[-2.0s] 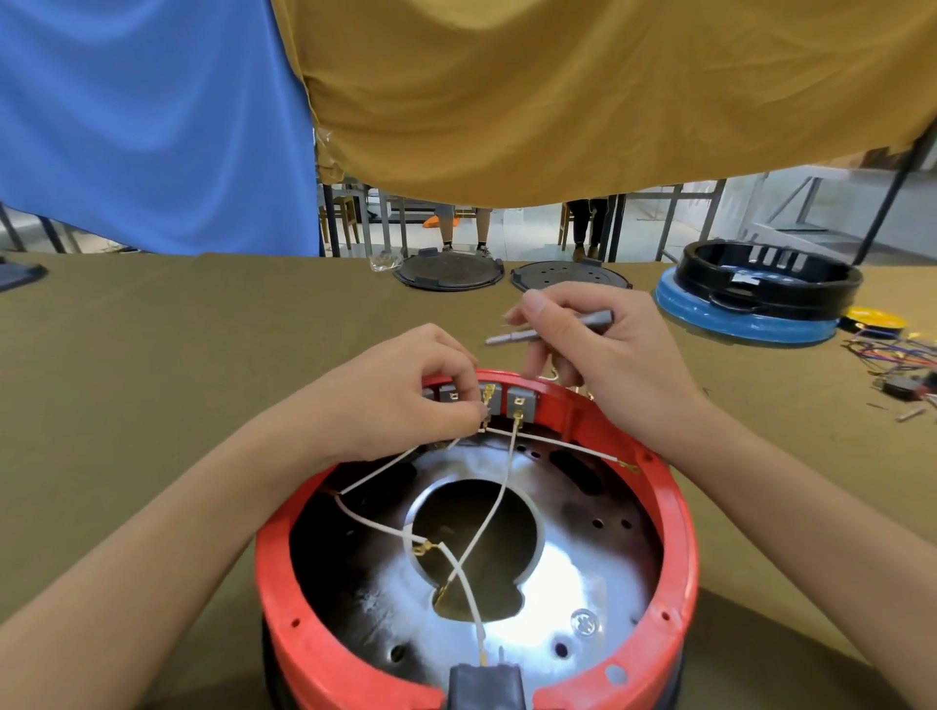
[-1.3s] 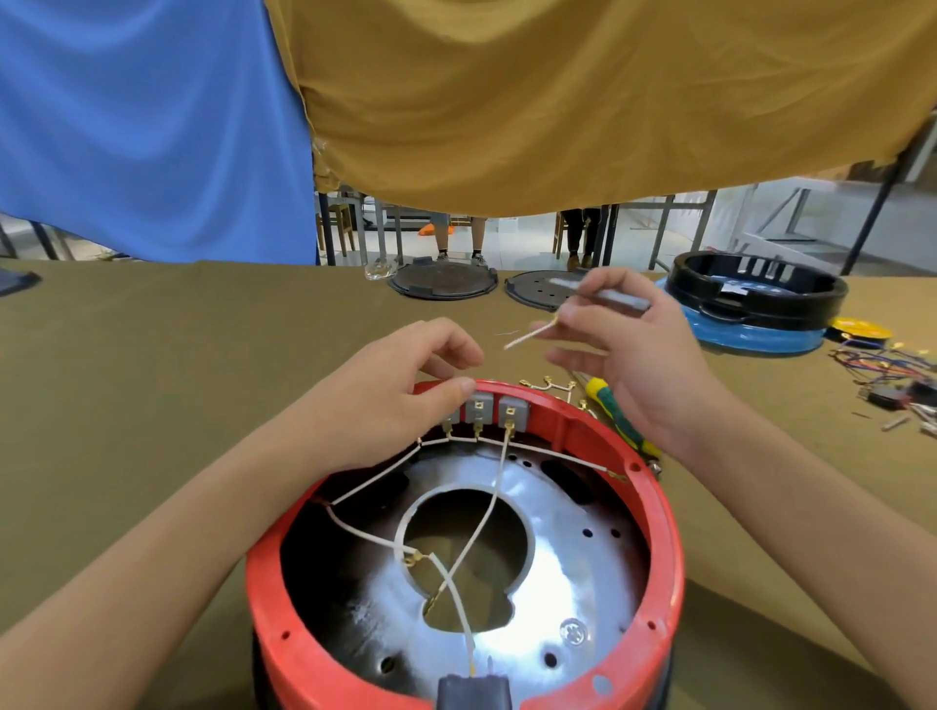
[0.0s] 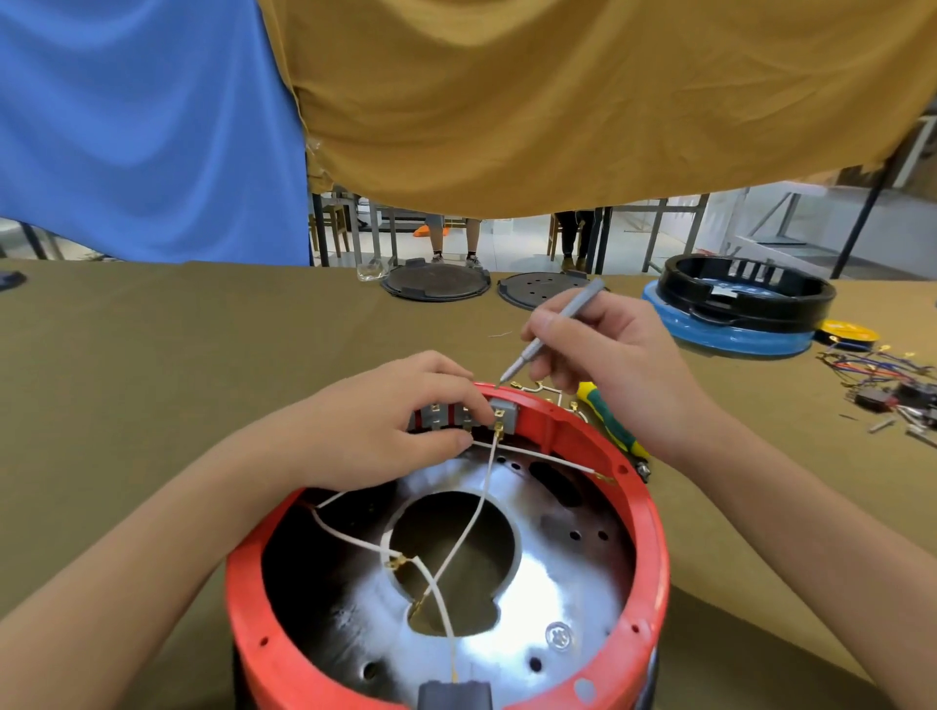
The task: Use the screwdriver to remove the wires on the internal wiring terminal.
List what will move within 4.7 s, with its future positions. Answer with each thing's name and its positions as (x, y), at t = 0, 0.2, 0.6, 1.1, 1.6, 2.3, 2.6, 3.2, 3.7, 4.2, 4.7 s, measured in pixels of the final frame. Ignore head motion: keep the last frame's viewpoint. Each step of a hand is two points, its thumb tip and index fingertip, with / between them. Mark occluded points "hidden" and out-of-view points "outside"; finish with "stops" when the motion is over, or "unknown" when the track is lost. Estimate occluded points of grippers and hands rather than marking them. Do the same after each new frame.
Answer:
grey precision screwdriver: (553, 331) (526, 364) (517, 371) (531, 392) (532, 373) (527, 370) (544, 367) (525, 364) (517, 353) (541, 329) (523, 349)
round red cooker base: (448, 562) (450, 563) (443, 563) (464, 551) stops
left hand: (476, 437)/(506, 425) (472, 439)/(497, 432) (425, 412)/(457, 434) (437, 413)/(463, 406) (425, 409)/(462, 416) (463, 406)/(463, 411) (458, 417)/(463, 407) (460, 442)/(484, 439) (456, 441)/(483, 439) (459, 442)/(481, 427) (467, 460)/(467, 460)
right hand: (535, 319)/(524, 341) (501, 354)/(519, 379) (492, 383)/(502, 393) (505, 392)/(501, 402) (497, 384)/(500, 389) (486, 373)/(494, 390) (510, 344)/(520, 385) (480, 359)/(498, 388) (481, 338)/(498, 378) (509, 304)/(516, 342) (498, 320)/(499, 358)

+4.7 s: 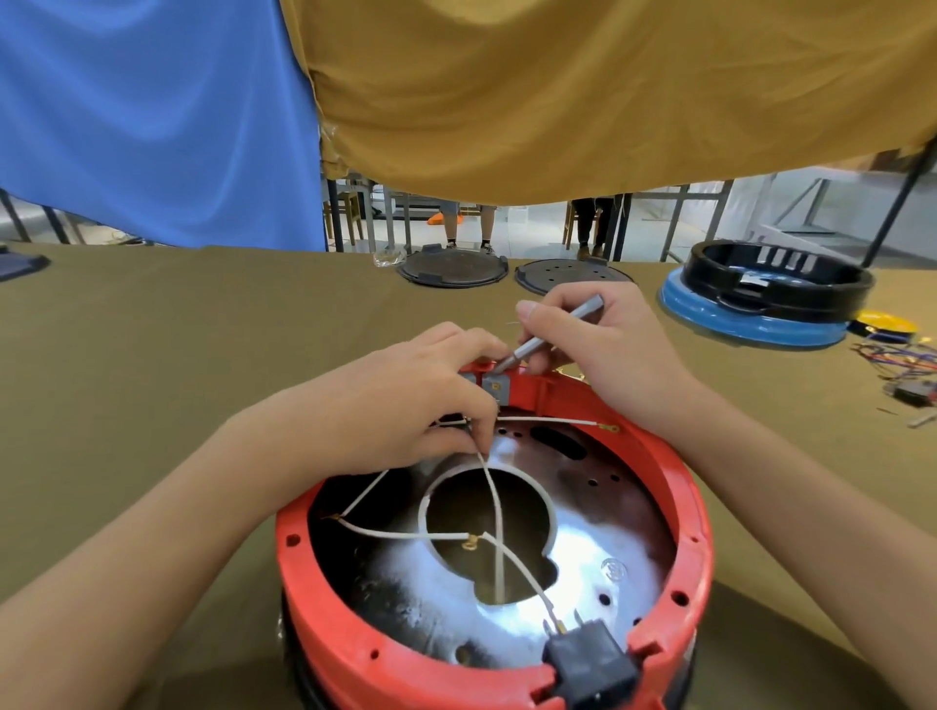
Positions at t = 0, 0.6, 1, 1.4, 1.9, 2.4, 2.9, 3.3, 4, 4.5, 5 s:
grey precision screwdriver: (549, 334) (545, 303) (537, 314) (624, 304) (610, 311) (517, 367) (509, 389) (513, 360) (510, 367) (510, 403) (508, 363)
round red cooker base: (495, 542) (495, 542) (495, 542) (486, 543) (493, 542) (516, 536) (490, 581) stops
short white wire with brass terminals: (498, 512) (513, 420) (524, 374) (600, 348) hidden hidden hidden hidden hidden hidden hidden
left hand: (489, 447)/(489, 447) (475, 357)/(473, 363) (465, 324)/(469, 330) (435, 383)/(457, 363) (421, 394)/(445, 381) (434, 406)/(457, 386) (453, 437)/(477, 401) (452, 417)/(452, 377) (463, 455)/(463, 458) stops
right hand: (523, 303)/(523, 343) (515, 308)/(519, 330) (500, 359)/(520, 334) (591, 342)/(598, 326) (583, 302)/(575, 320) (496, 369)/(496, 375) (487, 404)/(486, 410) (459, 374)/(487, 395) (463, 357)/(495, 387) (467, 436)/(476, 439) (464, 358)/(490, 384)

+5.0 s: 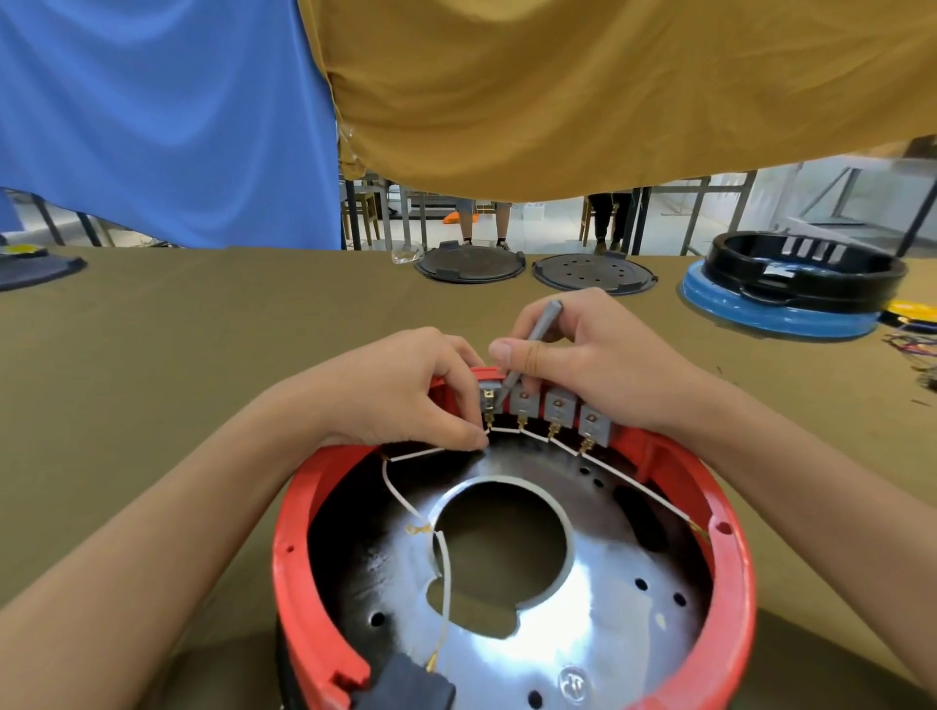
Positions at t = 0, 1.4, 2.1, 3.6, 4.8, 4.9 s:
right hand: (485, 346)/(510, 372) (486, 345)/(508, 372) (487, 329)/(510, 368) (495, 336)/(510, 371) (484, 329)/(498, 383) (486, 326)/(500, 380)

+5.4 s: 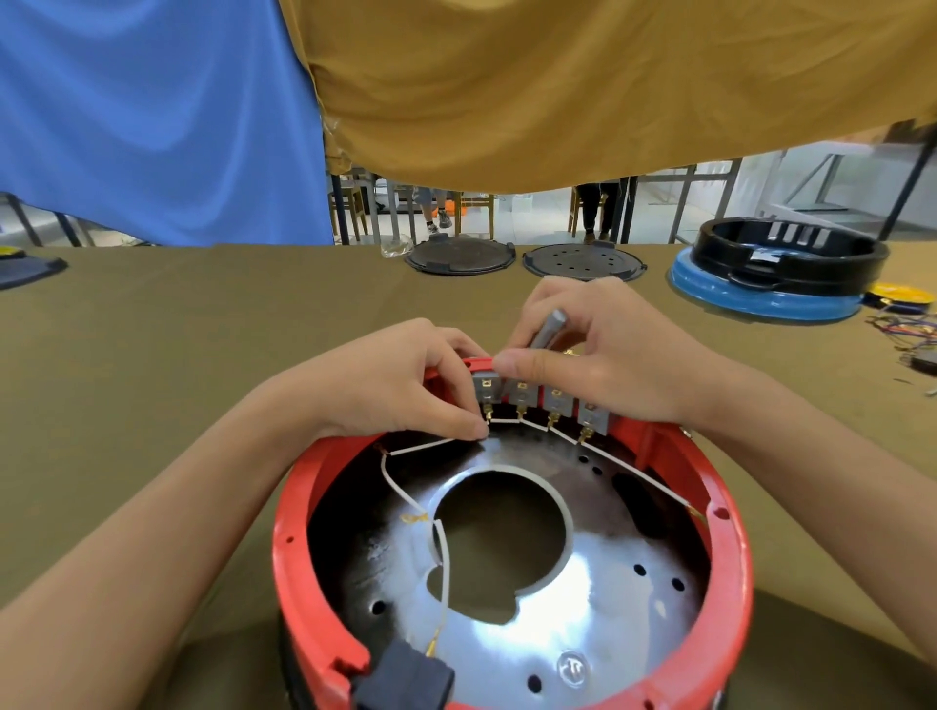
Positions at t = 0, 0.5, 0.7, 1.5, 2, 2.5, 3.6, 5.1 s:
grey precision screwdriver: (537, 347) (537, 353) (536, 352) (531, 339) (592, 352) (579, 359) (560, 339) (522, 329)
round red cooker base: (511, 543) (512, 543) (512, 544) (509, 544) (513, 542) (507, 542) (507, 542) (496, 525)
left hand: (491, 433)/(491, 436) (490, 434)/(488, 436) (492, 433)/(488, 437) (493, 434)/(489, 437) (498, 428)/(515, 416) (496, 429)/(520, 422) (498, 428)/(518, 421) (483, 419)/(481, 422)
right hand: (489, 366)/(494, 378) (497, 371)/(500, 375) (494, 367)/(496, 376) (501, 299)/(501, 359) (544, 365)/(550, 379) (525, 377)/(528, 389) (528, 313)/(544, 355) (492, 306)/(508, 349)

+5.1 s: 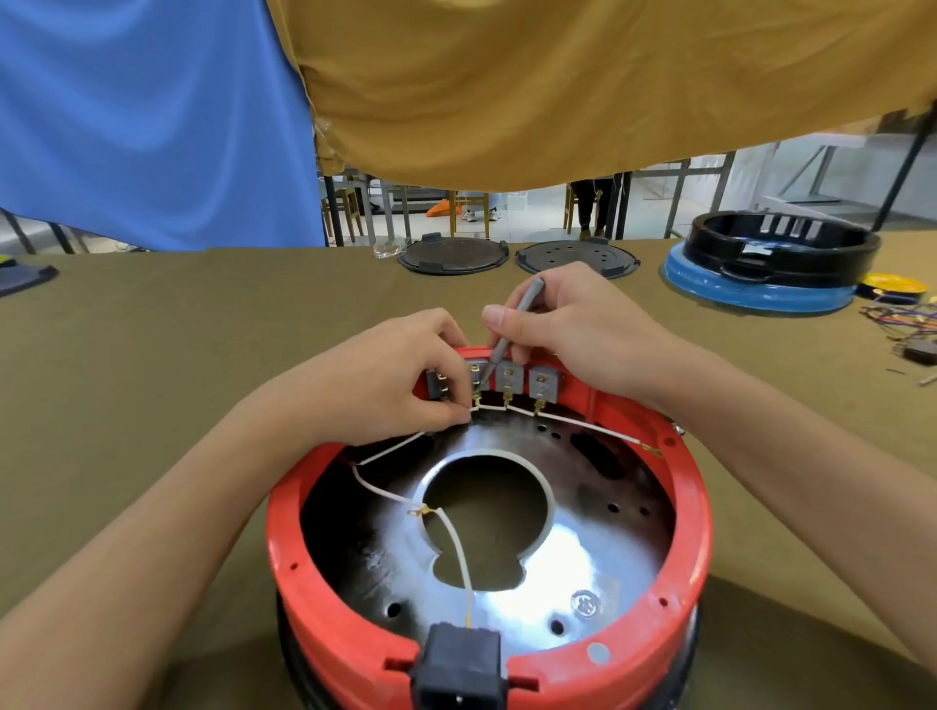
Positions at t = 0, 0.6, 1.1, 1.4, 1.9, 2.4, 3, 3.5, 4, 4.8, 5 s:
grey precision screwdriver: (511, 328) (557, 344) (545, 342) (545, 335) (544, 336) (539, 335) (562, 330) (562, 343) (555, 354) (557, 338) (557, 332)
left hand: (474, 419)/(472, 423) (480, 418)/(506, 407) (484, 426)/(511, 413) (483, 426)/(507, 414) (486, 426)/(510, 414) (485, 424)/(509, 413) (485, 421)/(506, 415) (469, 417)/(494, 411) (483, 428)/(523, 411) (491, 432)/(522, 414) (493, 431)/(523, 414)
right hand: (480, 306)/(497, 348) (518, 332)/(538, 361) (505, 336)/(526, 362) (509, 313)/(530, 352) (507, 316)/(532, 353) (502, 318)/(526, 353) (524, 303)/(546, 346) (521, 343)/(537, 364) (515, 365)/(525, 376) (518, 322)/(543, 361) (516, 310)/(542, 353)

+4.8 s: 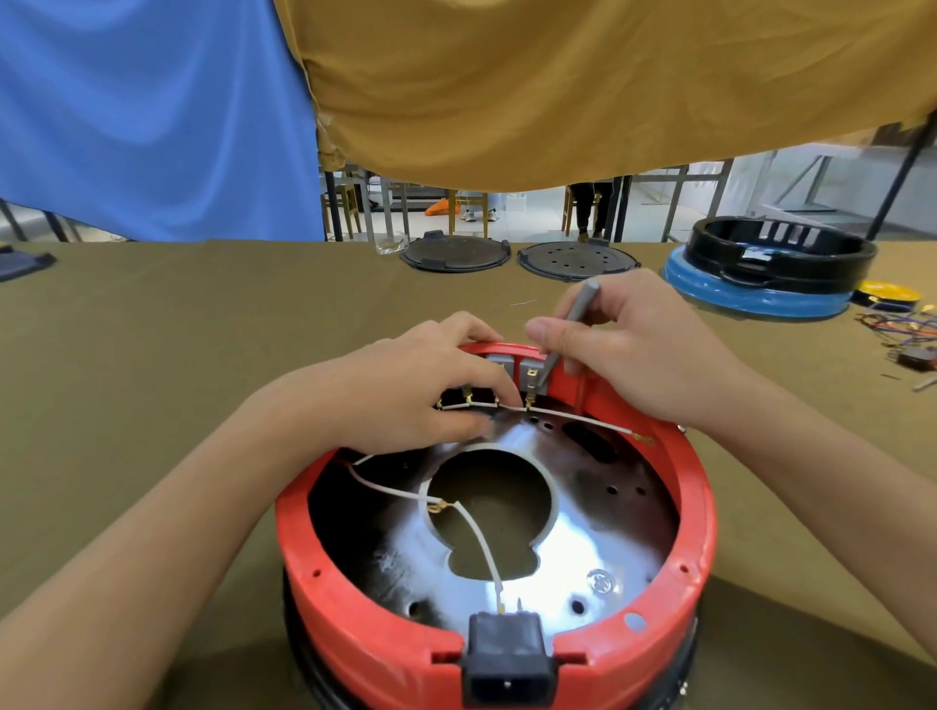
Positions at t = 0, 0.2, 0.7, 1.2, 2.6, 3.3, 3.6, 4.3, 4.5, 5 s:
left hand: (497, 426)/(527, 409) (499, 425)/(528, 409) (499, 426)/(529, 411) (502, 426)/(528, 413) (527, 418)/(528, 414) stops
right hand: (527, 318)/(550, 357) (525, 305)/(549, 349) (530, 317)/(553, 358) (538, 300)/(557, 348) (542, 305)/(555, 351) (529, 314)/(548, 354) (530, 305)/(547, 357) (539, 320)/(548, 354) (539, 353)/(547, 355) (537, 310)/(564, 354)

